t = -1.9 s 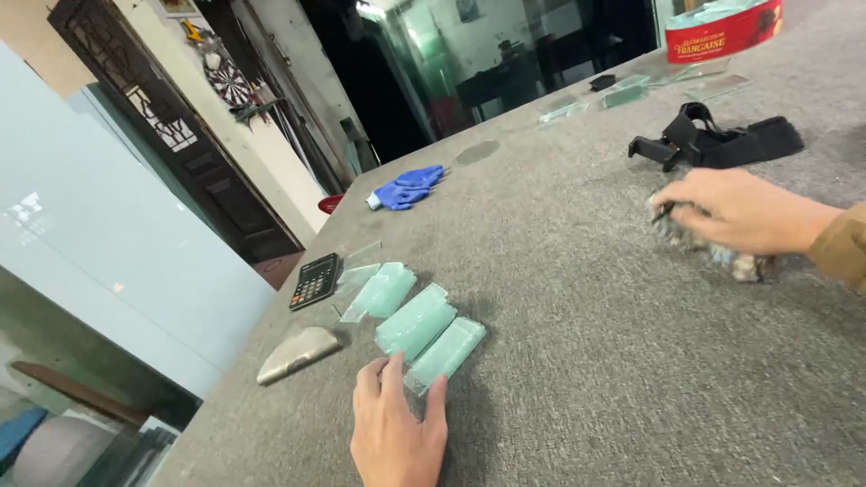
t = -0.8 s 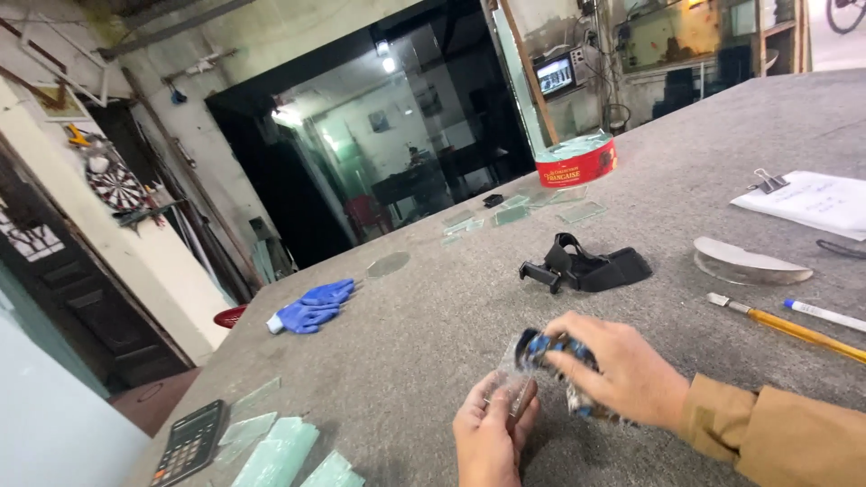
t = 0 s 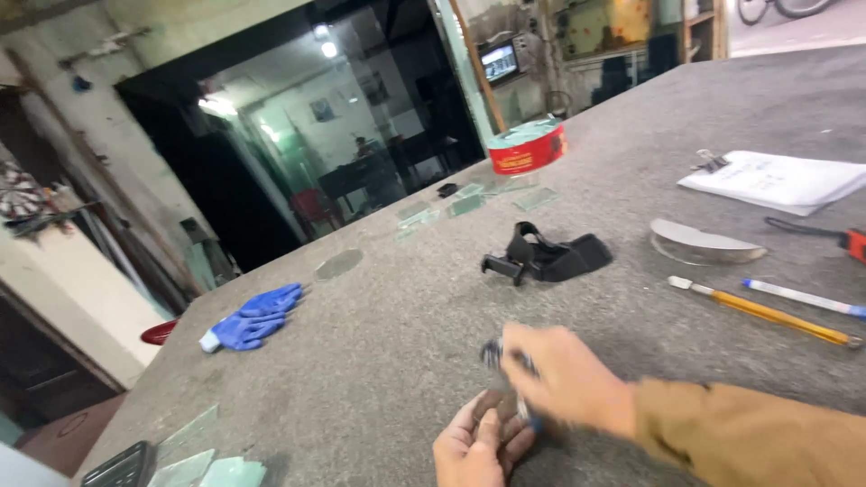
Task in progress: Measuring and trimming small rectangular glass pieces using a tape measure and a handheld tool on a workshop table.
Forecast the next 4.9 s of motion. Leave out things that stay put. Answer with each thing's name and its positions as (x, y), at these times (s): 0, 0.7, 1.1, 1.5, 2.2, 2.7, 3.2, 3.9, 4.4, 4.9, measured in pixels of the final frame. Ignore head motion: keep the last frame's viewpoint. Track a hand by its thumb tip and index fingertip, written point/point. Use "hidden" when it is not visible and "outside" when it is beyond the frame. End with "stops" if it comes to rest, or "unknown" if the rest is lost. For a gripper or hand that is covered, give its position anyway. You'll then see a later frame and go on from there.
crumpled patterned rag: (514, 372) (562, 363) (534, 390) (509, 393) (540, 401) (521, 428) (512, 434) (564, 357) (550, 362) (545, 354)
small rectangular glass piece: (511, 410) (486, 409) (510, 426) (495, 440) (502, 423) (519, 459) (515, 441) (510, 418) stops
left hand: (491, 410)/(492, 395) (517, 438)/(499, 403) (523, 446)/(527, 410) (514, 460)/(530, 417) (487, 413)/(491, 392) (477, 413)/(488, 397) (486, 412)/(496, 403) outside unknown
right hand: (506, 361)/(519, 370) (531, 338)/(542, 348) (498, 393)/(518, 396) (495, 425)/(516, 433) (495, 362)/(522, 373) (508, 437)/(502, 428) outside/(526, 486) (585, 402)/(543, 355) (580, 356)/(545, 350) (567, 359)/(550, 350)

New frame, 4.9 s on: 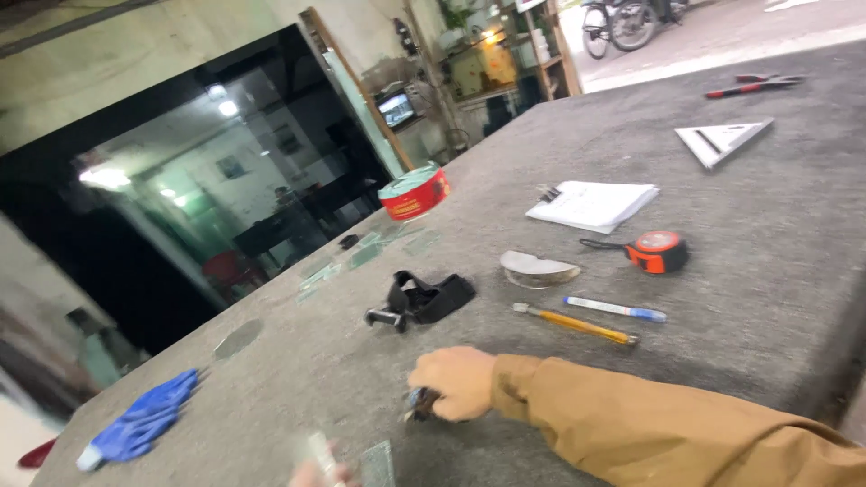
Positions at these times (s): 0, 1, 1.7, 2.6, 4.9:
crumpled patterned rag: (422, 402) (383, 418) outside outside (410, 378)
small rectangular glass piece: (325, 460) (386, 482) outside (379, 468) hidden
left hand: (322, 443)/(335, 440) (366, 459)/(389, 423) (375, 466)/(386, 464) (365, 464)/(382, 454) (354, 462)/outside
right hand: (440, 403)/(427, 397) (383, 431)/(376, 422) outside outside/(372, 482) (421, 397)/(405, 379)

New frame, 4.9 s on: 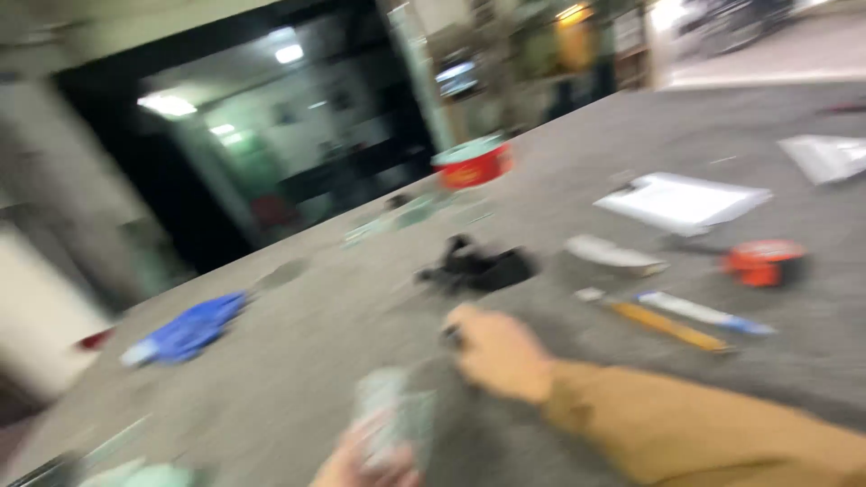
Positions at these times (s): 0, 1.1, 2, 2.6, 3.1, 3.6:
crumpled patterned rag: (453, 338) (423, 419) (428, 408) (426, 423) (438, 380) (467, 364)
small rectangular glass piece: (383, 417) (425, 409) (432, 425) (428, 418) (454, 443) (347, 445)
left hand: (387, 404)/(402, 437) (439, 445)/(439, 412) (400, 420)/(433, 403) (396, 420)/(429, 406) (426, 427)/(456, 424) (325, 447)/(334, 434)
right hand: (461, 358)/(447, 338) (416, 420)/(410, 411) (415, 417)/(415, 410) (422, 426)/(414, 424) (425, 391)/(419, 379) (448, 361)/(463, 361)

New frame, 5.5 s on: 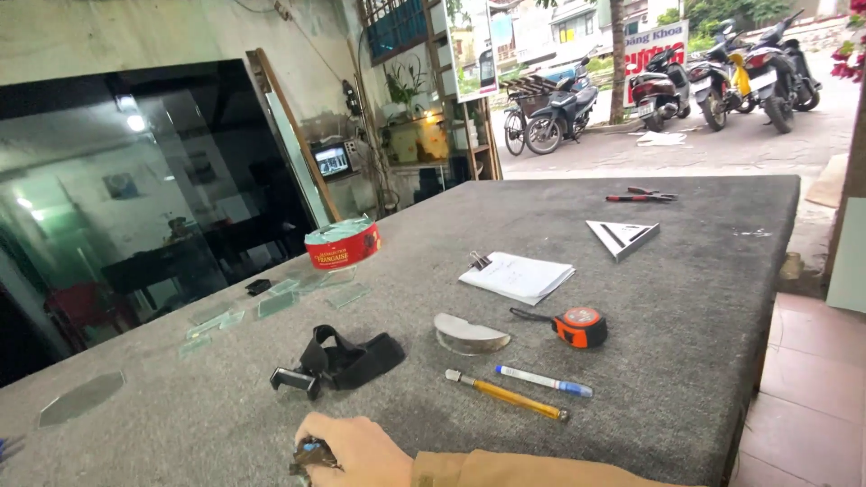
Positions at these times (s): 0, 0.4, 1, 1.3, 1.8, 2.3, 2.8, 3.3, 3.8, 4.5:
crumpled patterned rag: (313, 457) outside outside outside outside outside outside outside outside outside
right hand: (306, 469)/(299, 454) outside outside outside outside outside outside outside outside outside

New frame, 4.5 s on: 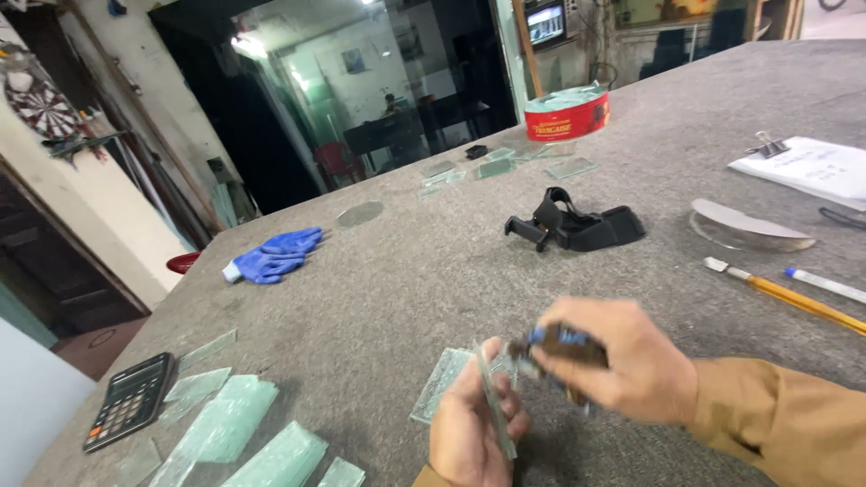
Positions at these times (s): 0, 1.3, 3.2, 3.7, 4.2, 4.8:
crumpled patterned rag: (562, 352) (554, 325) (543, 320) (567, 291) (548, 319) (545, 350)
small rectangular glass piece: (494, 399) (450, 372) (423, 364) stops
small rectangular glass piece: hidden hidden outside (477, 349) (532, 352) (536, 337)
left hand: (475, 356)/(498, 344) (470, 374)/(432, 341) outside/(202, 470) (474, 367)/(467, 357) (526, 360)/(524, 332) (532, 357)/(528, 330)
right hand: (533, 362)/(543, 358) (540, 334)/(557, 327) (546, 335)/(541, 319) (573, 299)/(548, 284) (541, 326)/(542, 328) (541, 352)/(532, 340)

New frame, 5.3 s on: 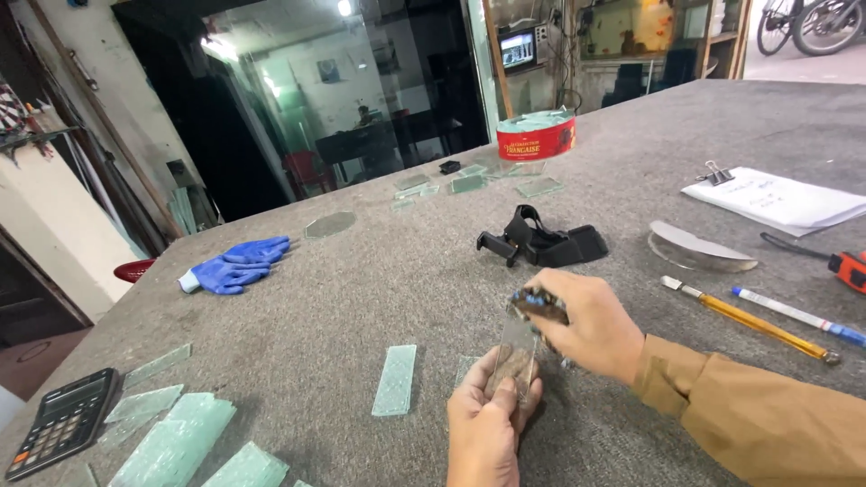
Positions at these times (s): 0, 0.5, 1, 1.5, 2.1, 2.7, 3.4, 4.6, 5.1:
crumpled patterned rag: (541, 308) (525, 350) (519, 393) (521, 402) (523, 390) (542, 325) (526, 351) (518, 348) (524, 309)
small rectangular glass piece: (514, 358) (517, 383) (498, 379) (496, 380) (483, 380) (500, 369) (391, 372) stops
small rectangular glass piece: hidden hidden hidden hidden hidden hidden hidden (287, 486) (489, 365)
left hand: (509, 378)/(502, 347) (518, 397)/(512, 390) (462, 362)/(510, 347) (481, 364)/(507, 350) (480, 354)/(496, 346) (480, 336)/(516, 329) (402, 364)/(376, 380) outside (500, 400)/(489, 366)
right hand: (527, 322)/(522, 315) (515, 353)/(506, 340) (507, 401)/(506, 400) (511, 400)/(507, 397) (503, 392)/(501, 384) (518, 336)/(513, 325) (520, 360)/(526, 359) (519, 355)/(506, 339) (525, 320)/(511, 301)

